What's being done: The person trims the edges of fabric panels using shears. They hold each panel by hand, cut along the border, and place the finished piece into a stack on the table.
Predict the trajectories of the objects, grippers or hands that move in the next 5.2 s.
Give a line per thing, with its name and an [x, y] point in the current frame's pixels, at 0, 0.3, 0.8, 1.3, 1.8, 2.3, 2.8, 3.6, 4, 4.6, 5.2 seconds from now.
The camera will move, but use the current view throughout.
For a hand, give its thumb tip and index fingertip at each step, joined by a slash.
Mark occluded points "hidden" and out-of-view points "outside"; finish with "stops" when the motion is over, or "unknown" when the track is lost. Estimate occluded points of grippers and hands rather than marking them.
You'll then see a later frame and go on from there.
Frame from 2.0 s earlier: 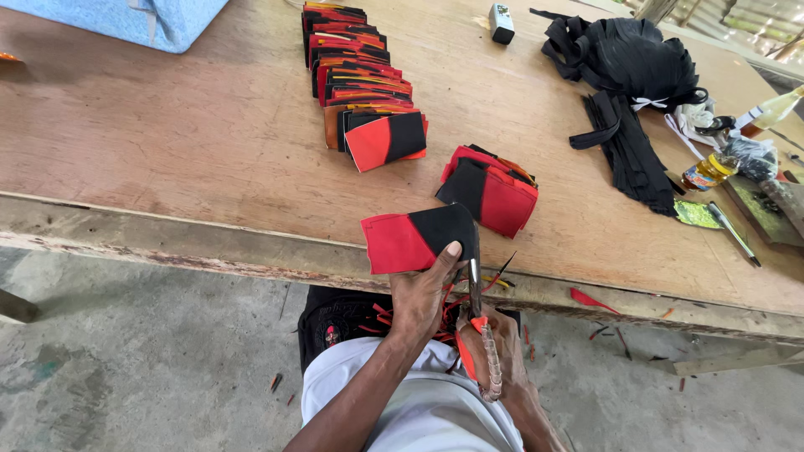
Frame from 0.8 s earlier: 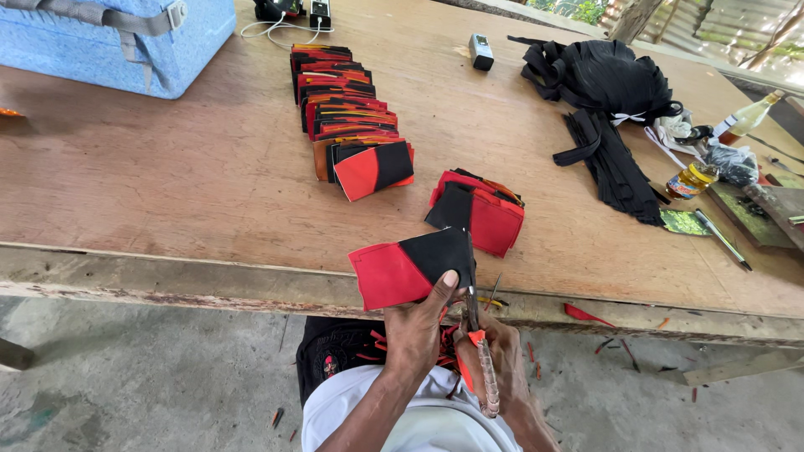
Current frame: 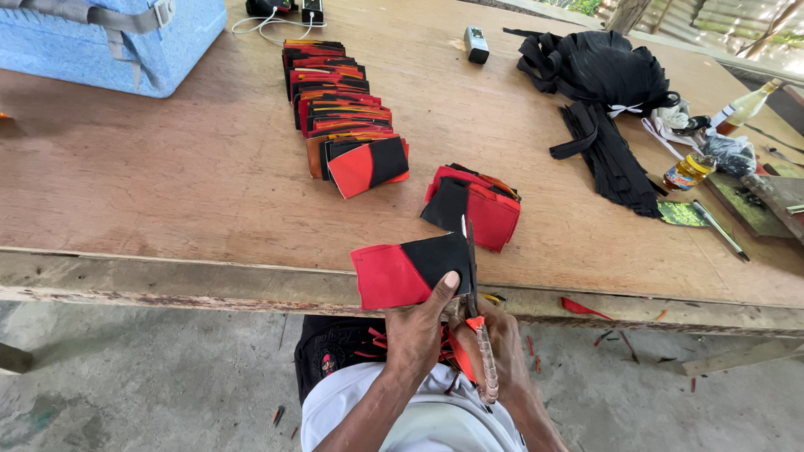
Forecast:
large shears with orange wrapped handles: [475, 311] [477, 312] [475, 332] [465, 325] [465, 324] [464, 329] [466, 331] [467, 326] [468, 329] [468, 330] [463, 336]
red and black fabric panel: [411, 271] [417, 272] [403, 229] [415, 231] [416, 232] [425, 236] [426, 238] [432, 244] [429, 247] [430, 249] [424, 257]
left hand: [451, 281]/[438, 263] [453, 281]/[436, 256] [429, 259]/[430, 252] [439, 268]/[433, 264] [442, 270]/[436, 264] [446, 274]/[436, 270] [445, 279]/[435, 273] [449, 274]/[446, 257] [449, 277]/[445, 259] [448, 279]/[444, 259] [439, 267]/[435, 248]
right hand: [458, 321]/[466, 328] [462, 324]/[471, 341] [459, 347]/[465, 347] [448, 337]/[456, 333] [447, 334]/[456, 333] [446, 339]/[455, 344] [451, 345]/[456, 349] [447, 334]/[460, 340] [452, 341]/[458, 346] [452, 341]/[458, 346] [446, 345]/[455, 355]

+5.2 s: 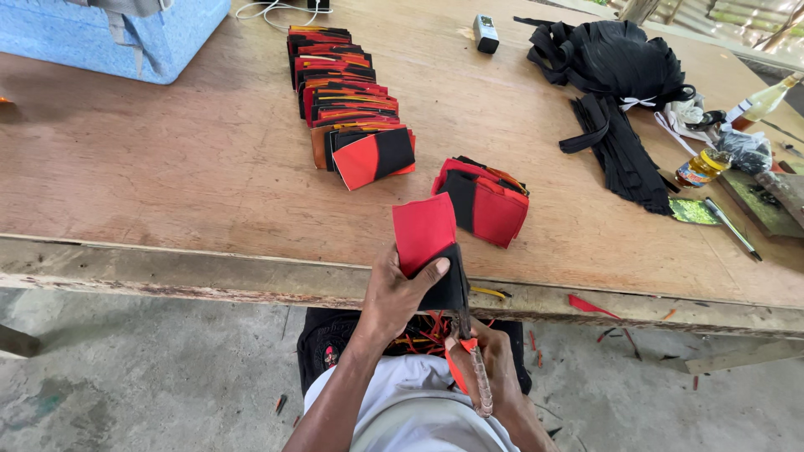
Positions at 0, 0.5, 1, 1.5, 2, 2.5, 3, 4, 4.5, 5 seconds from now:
large shears with orange wrapped handles: [466, 331] [473, 325] [469, 329] [481, 323] [483, 318] [475, 334] [470, 331] [474, 335] [473, 323] [466, 337]
red and black fabric panel: [430, 251] [439, 260] [436, 274] [446, 287] [452, 301] [419, 272] [415, 268] [415, 277] [423, 284] [424, 296]
left hand: [445, 262]/[441, 242] [456, 274]/[451, 253] [450, 264]/[448, 260] [464, 277]/[463, 273] [467, 285]/[465, 268] [447, 265]/[448, 257] [446, 270]/[455, 256] [450, 278]/[445, 272] [459, 275]/[459, 272] [458, 289]/[461, 282]
right hand: [449, 340]/[458, 351] [454, 325]/[458, 332] [453, 335]/[455, 338] [454, 325]/[465, 327] [465, 319]/[469, 324] [457, 351]/[464, 347] [451, 346]/[466, 342] [457, 341]/[469, 356] [455, 338]/[469, 339] [452, 346]/[458, 360]

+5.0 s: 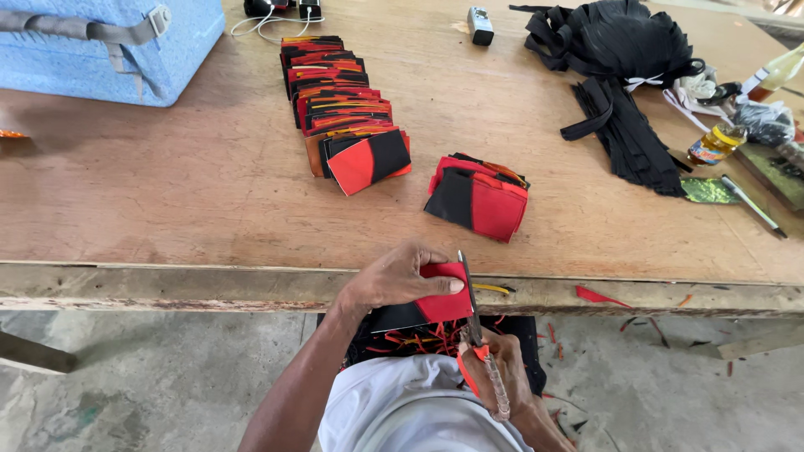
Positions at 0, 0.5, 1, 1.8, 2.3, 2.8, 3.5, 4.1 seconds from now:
large shears with orange wrapped handles: [476, 335] [493, 332] [542, 326] [558, 326] [556, 323] [556, 321] [557, 323] [552, 318]
red and black fabric panel: [425, 298] [379, 156] [375, 171] stops
red and black fabric panel: [475, 203] [475, 203] [475, 203] [475, 203] [475, 203] [459, 218] [460, 220] [469, 220]
small stack of red and black fabric panels: [480, 193] [480, 193] [480, 193] [480, 193] [480, 193] [489, 224] [518, 212] [518, 212]
left hand: [460, 288]/[464, 281] [400, 164]/[393, 108] [419, 239]/[404, 205] [527, 346]/[550, 321] [512, 188]/[493, 160] [515, 209]/[515, 202] [476, 231]/[413, 186] [478, 232]/[451, 192]
right hand: [462, 345]/[469, 358] [477, 344]/[493, 362] [522, 337]/[523, 336] [539, 334]/[540, 346] [535, 324]/[542, 328] [538, 324]/[541, 336] [539, 323]/[543, 323] [537, 320]/[535, 322]

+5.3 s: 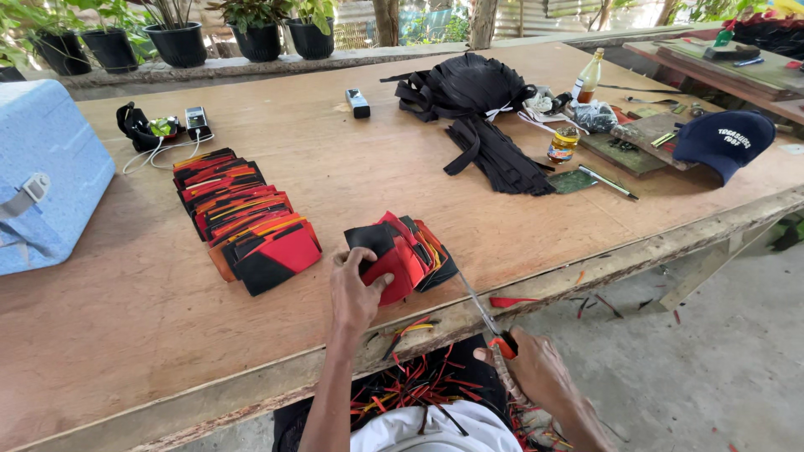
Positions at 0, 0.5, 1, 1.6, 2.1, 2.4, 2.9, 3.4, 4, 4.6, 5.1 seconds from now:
large shears with orange wrapped handles: [494, 330] [473, 356] [428, 369] [423, 368] [423, 369] [424, 371] [425, 372] [424, 377] [416, 368] [421, 369] [416, 362]
red and black fabric panel: [382, 261] [351, 266] [356, 285] [345, 286] [343, 288] [345, 288] [348, 290] [350, 295] stops
left hand: [388, 279]/[370, 259] [374, 283]/[363, 269] [391, 312]/[374, 283] [387, 315]/[369, 283] [384, 315]/[369, 284] [387, 316]/[372, 286] [390, 318]/[374, 286] [384, 314]/[368, 282] stops
right hand: [477, 352]/[517, 355] [454, 375]/[476, 387] [415, 390]/[422, 380] [408, 386]/[420, 380] [407, 387]/[419, 383] [406, 385]/[420, 381] [412, 390]/[421, 390] [409, 390]/[422, 397] [400, 385]/[414, 380] [411, 385]/[409, 383] [397, 374]/[409, 370]

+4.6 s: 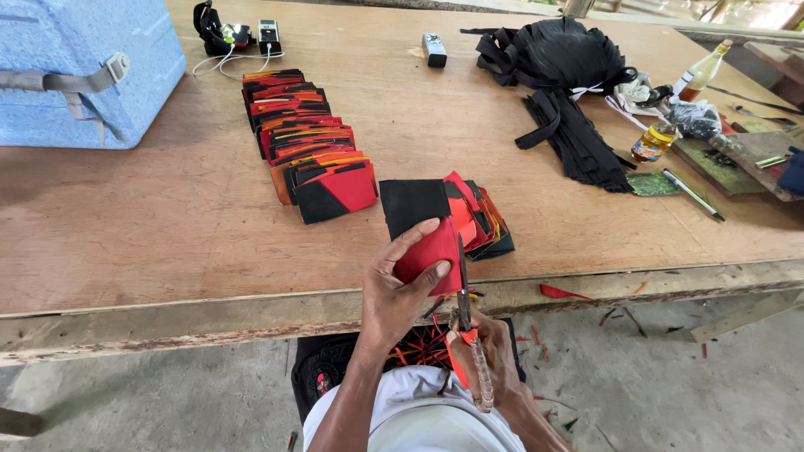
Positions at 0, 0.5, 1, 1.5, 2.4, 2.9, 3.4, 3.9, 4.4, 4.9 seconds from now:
red and black fabric panel: [422, 237] [424, 236] [426, 237] [420, 237] [418, 246] [422, 251] [426, 253] [424, 258] [430, 264] [433, 269]
left hand: [447, 266]/[435, 224] [448, 265]/[438, 224] [449, 267]/[439, 226] [445, 265]/[435, 225] [437, 267]/[427, 233] [445, 271]/[440, 242] [448, 274]/[441, 237] [446, 275]/[437, 240] [449, 276]/[442, 244] [451, 281]/[446, 248]

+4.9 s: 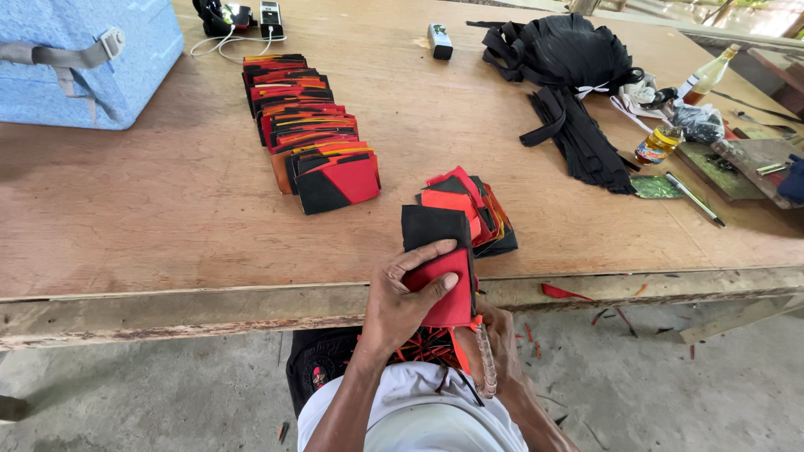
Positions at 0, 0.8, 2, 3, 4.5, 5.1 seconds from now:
large shears with orange wrapped handles: [476, 315] [484, 306] [565, 276] [470, 325] stops
red and black fabric panel: [438, 265] [446, 276] [477, 277] [409, 255] [418, 260] [413, 265]
left hand: [456, 278]/[452, 244] [467, 287]/[461, 251] [472, 299]/[478, 269] [443, 261]/[440, 251] [453, 267]/[450, 258] [448, 264]/[439, 251]
right hand: [454, 321]/[454, 318] [460, 312]/[460, 305] [529, 288]/[526, 294] [452, 335]/[462, 336] [462, 332]/[464, 332] [452, 329]/[463, 336]

